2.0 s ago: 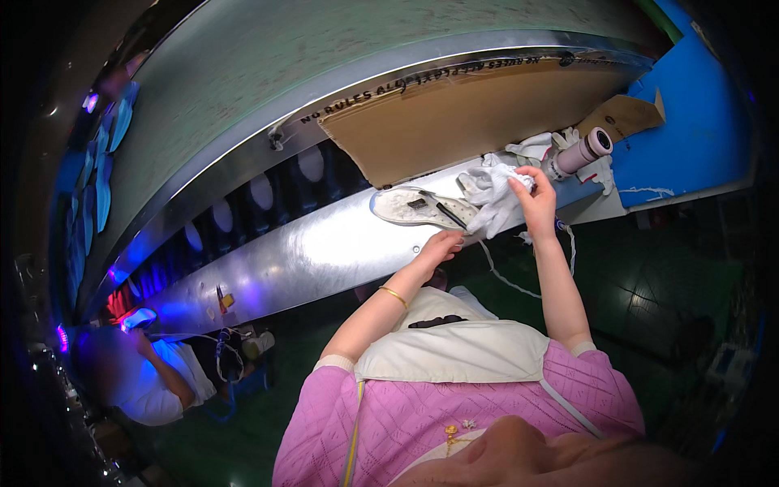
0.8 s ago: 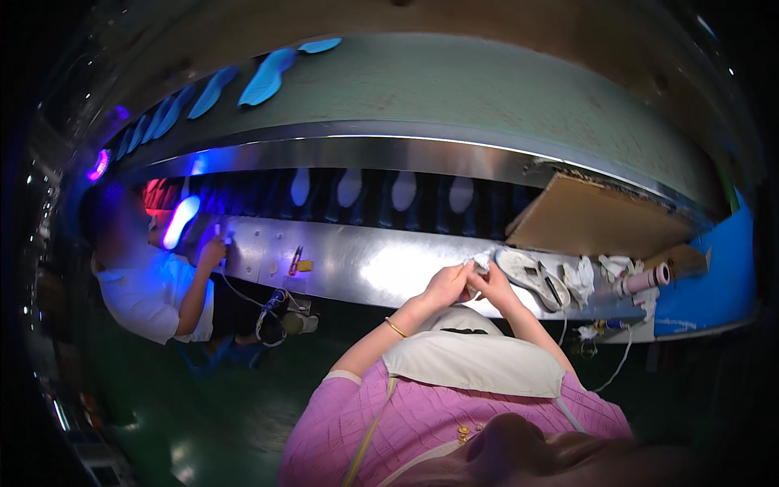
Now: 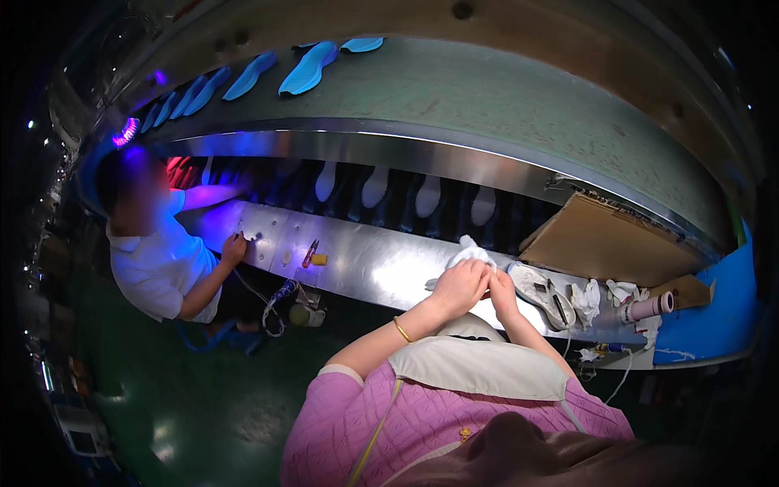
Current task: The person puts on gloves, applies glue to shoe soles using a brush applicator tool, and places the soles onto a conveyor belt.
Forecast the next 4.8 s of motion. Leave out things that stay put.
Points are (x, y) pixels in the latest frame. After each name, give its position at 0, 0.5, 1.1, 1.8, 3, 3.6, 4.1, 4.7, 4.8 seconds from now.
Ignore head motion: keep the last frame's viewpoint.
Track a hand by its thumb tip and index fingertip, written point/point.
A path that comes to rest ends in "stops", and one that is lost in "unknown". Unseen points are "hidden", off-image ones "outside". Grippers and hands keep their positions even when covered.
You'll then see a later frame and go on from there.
blue shoe sole: (308, 68) (308, 68) (308, 68) (308, 68) (314, 69) (412, 258) (484, 303) (485, 297) (491, 303)
black glue brush applicator: (556, 303) (556, 303) (556, 303) (556, 303) (559, 297) (571, 293) (547, 293) (538, 292) (545, 301)
left hand: (486, 278)/(480, 278) (448, 245)/(459, 238) (448, 240)/(478, 251) (455, 268)/(445, 248) (306, 93)/(298, 86) (367, 98)/(352, 149) (461, 228)/(497, 248) (470, 234)/(506, 249) (475, 240)/(511, 255)
right hand: (484, 272)/(477, 275) (446, 288)/(452, 291) (435, 305)/(441, 307) (441, 277)/(449, 270) (555, 302)/(563, 298) (569, 298)/(566, 296) (537, 300)/(541, 293) (523, 298)/(530, 290) (527, 303)/(536, 295)

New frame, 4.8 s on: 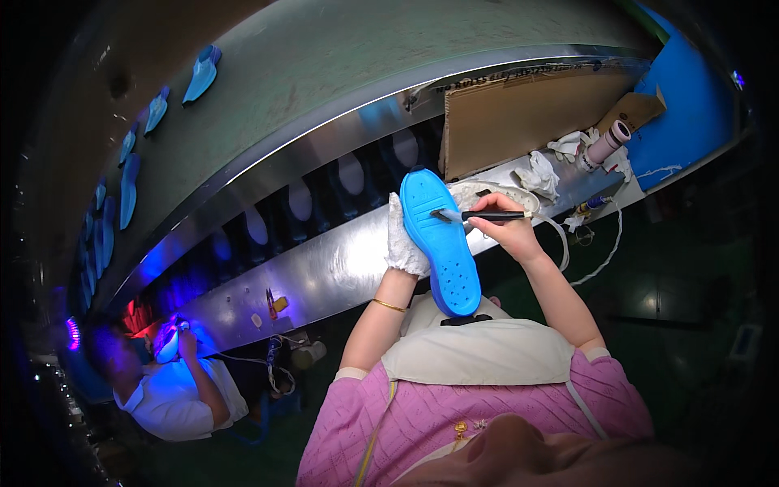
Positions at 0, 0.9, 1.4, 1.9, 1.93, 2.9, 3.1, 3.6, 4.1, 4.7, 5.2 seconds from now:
blue shoe sole: (441, 242) (466, 248) (464, 245) (457, 242) (457, 244) (466, 239) (455, 234) (477, 236) (484, 240) (457, 240) (465, 246)
black glue brush applicator: (483, 215) (518, 209) (511, 193) (537, 194) (531, 194) (504, 219) (518, 243) (531, 197) (524, 197) (526, 243) (532, 252)
left hand: (386, 198)/(432, 187) (411, 194)/(463, 186) (409, 191)/(460, 182) (406, 196)/(454, 187) (406, 197)/(455, 187) (409, 190)/(449, 182) (395, 193)/(437, 178) (407, 201)/(452, 181) (424, 204)/(461, 187) (398, 193)/(440, 184) (416, 223)/(456, 217)
right hand: (473, 222)/(478, 209) (496, 205)/(500, 196) (490, 191)/(495, 180) (519, 190)/(520, 184) (516, 193)/(516, 186) (486, 224)/(489, 213) (491, 250)/(494, 237) (497, 193)/(502, 187) (488, 194)/(492, 188) (477, 238)/(484, 230) (489, 256)/(494, 249)

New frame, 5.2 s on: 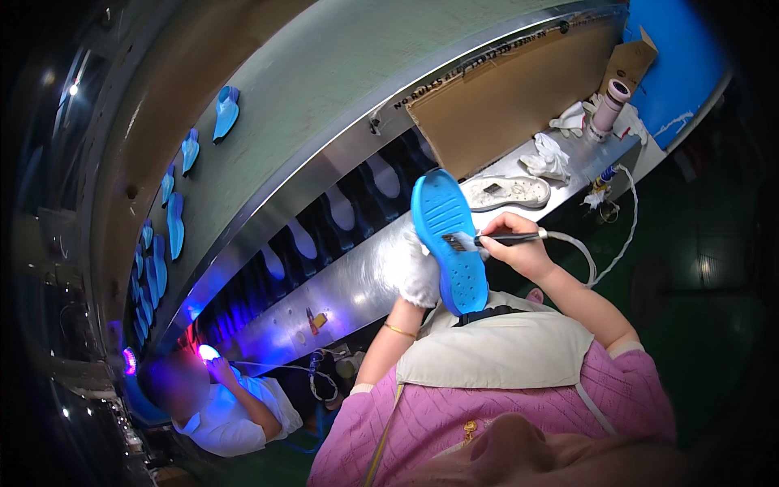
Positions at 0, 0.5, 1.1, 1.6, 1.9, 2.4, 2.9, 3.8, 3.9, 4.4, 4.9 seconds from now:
blue shoe sole: (449, 241) (396, 218) (368, 194) (442, 175) (454, 182) (458, 196) (411, 202) (452, 212) (449, 209) (442, 208) (452, 171)
black glue brush applicator: (498, 239) (468, 264) (473, 248) (492, 243) (484, 251) (497, 224) (519, 209) (506, 247) (497, 251) (508, 243) (513, 247)
left hand: (404, 226)/(448, 214) (360, 236)/(412, 200) (329, 230)/(388, 163) (409, 176)/(457, 164) (442, 159)/(463, 168) (453, 165)/(467, 177) (374, 169)/(434, 168) (409, 198)/(447, 179) (406, 196)/(447, 176) (392, 194)/(443, 171) (406, 199)/(455, 163)
right hand: (481, 247)/(485, 239) (453, 266)/(456, 257) (459, 255)/(455, 245) (486, 257)/(480, 251) (481, 264)/(475, 259) (490, 243)/(485, 242) (509, 223)/(508, 212) (491, 253)/(490, 243) stops

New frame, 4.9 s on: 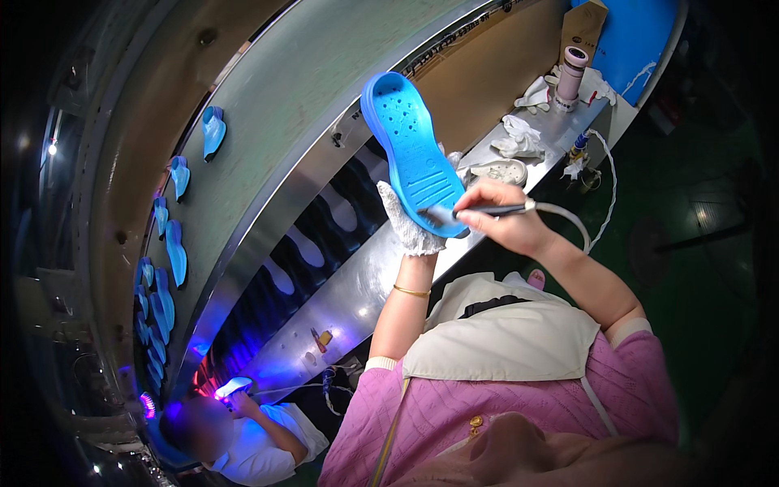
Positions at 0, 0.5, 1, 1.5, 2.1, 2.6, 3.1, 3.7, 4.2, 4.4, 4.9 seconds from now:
blue shoe sole: (414, 155) (406, 148) (405, 150) (441, 156) (464, 198) (434, 157) (439, 170) (453, 188) (383, 56) (372, 11) (372, 11)
black glue brush applicator: (483, 211) (471, 224) (479, 238) (466, 236) (497, 221) (483, 246) (475, 235) (501, 131) (536, 162) (525, 190) (500, 184)
left hand: (376, 187)/(417, 148) (369, 185)/(410, 146) (362, 174)/(412, 145) (395, 154)/(433, 152) (444, 169)/(463, 178) (396, 170)/(443, 154) (401, 189)/(436, 174) (418, 196)/(461, 181) (339, 71)/(401, 53) (367, 60)/(391, 48) (403, 276)/(410, 273)
right hand: (464, 223)/(463, 213) (461, 231)/(458, 224) (468, 246)/(463, 241) (466, 241)/(465, 233) (495, 233)/(488, 225) (470, 246)/(472, 236) (456, 233)/(457, 222) (486, 140)/(488, 131) (538, 166)/(541, 155) (521, 189)/(521, 180) (490, 184)/(492, 186)

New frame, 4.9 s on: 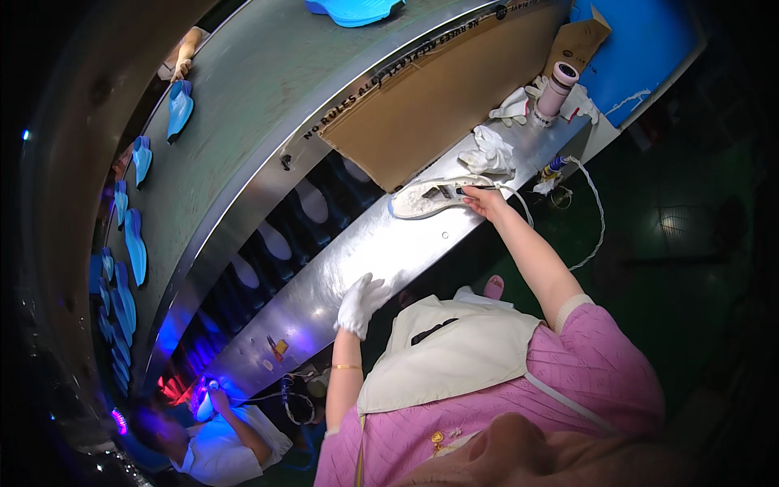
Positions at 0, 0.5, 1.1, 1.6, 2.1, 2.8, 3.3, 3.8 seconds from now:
left hand: (370, 279)/(377, 275) (357, 300)/(368, 295) (363, 295)/(373, 293) (357, 310)/(368, 303) (351, 330)/(361, 323) (426, 251)/(417, 229) (400, 254)/(413, 245) (403, 267)/(408, 261)
right hand: (463, 188)/(464, 189) (491, 181)/(479, 204) (486, 192)/(474, 221) (499, 141)/(494, 150) (503, 146)/(505, 144) (455, 170)/(444, 177) (425, 246)/(434, 250) (413, 277)/(426, 274)

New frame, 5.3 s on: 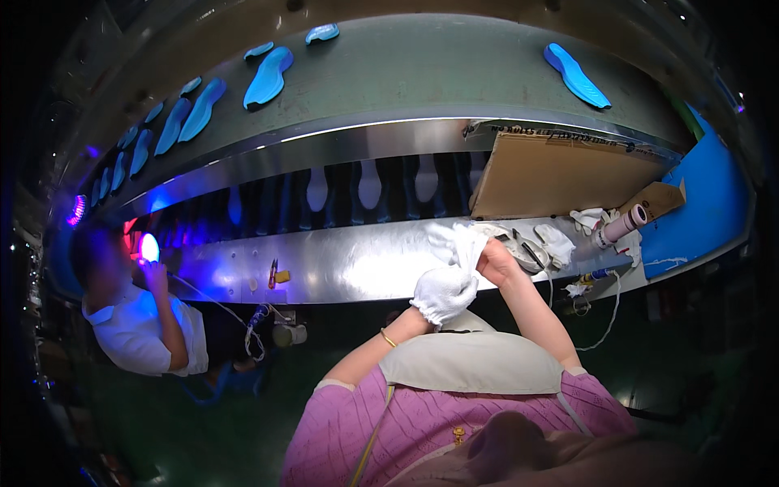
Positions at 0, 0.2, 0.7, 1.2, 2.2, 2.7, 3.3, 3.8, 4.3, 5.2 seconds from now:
blue shoe sole: (268, 78) (268, 78) (268, 78) (268, 78) (268, 78) (268, 78) (268, 78) (268, 78) (268, 78) (309, 105)
left hand: (474, 280)/(464, 286) (486, 284)/(478, 287) (500, 294)/(495, 295) (507, 308)/(498, 306) (496, 285)/(490, 286) (517, 307)/(497, 306) (521, 310)/(502, 305) (524, 333)/(514, 330) (388, 174)/(388, 161) (210, 94)/(233, 83)
right hand: (461, 249)/(451, 245) (484, 231)/(463, 229) (486, 257)/(472, 255) (490, 281)/(487, 271) (477, 296)/(485, 266) (521, 277)/(509, 273) (541, 262)/(516, 247) (516, 260)/(503, 261) (546, 262)/(542, 260) (525, 258)/(529, 255)

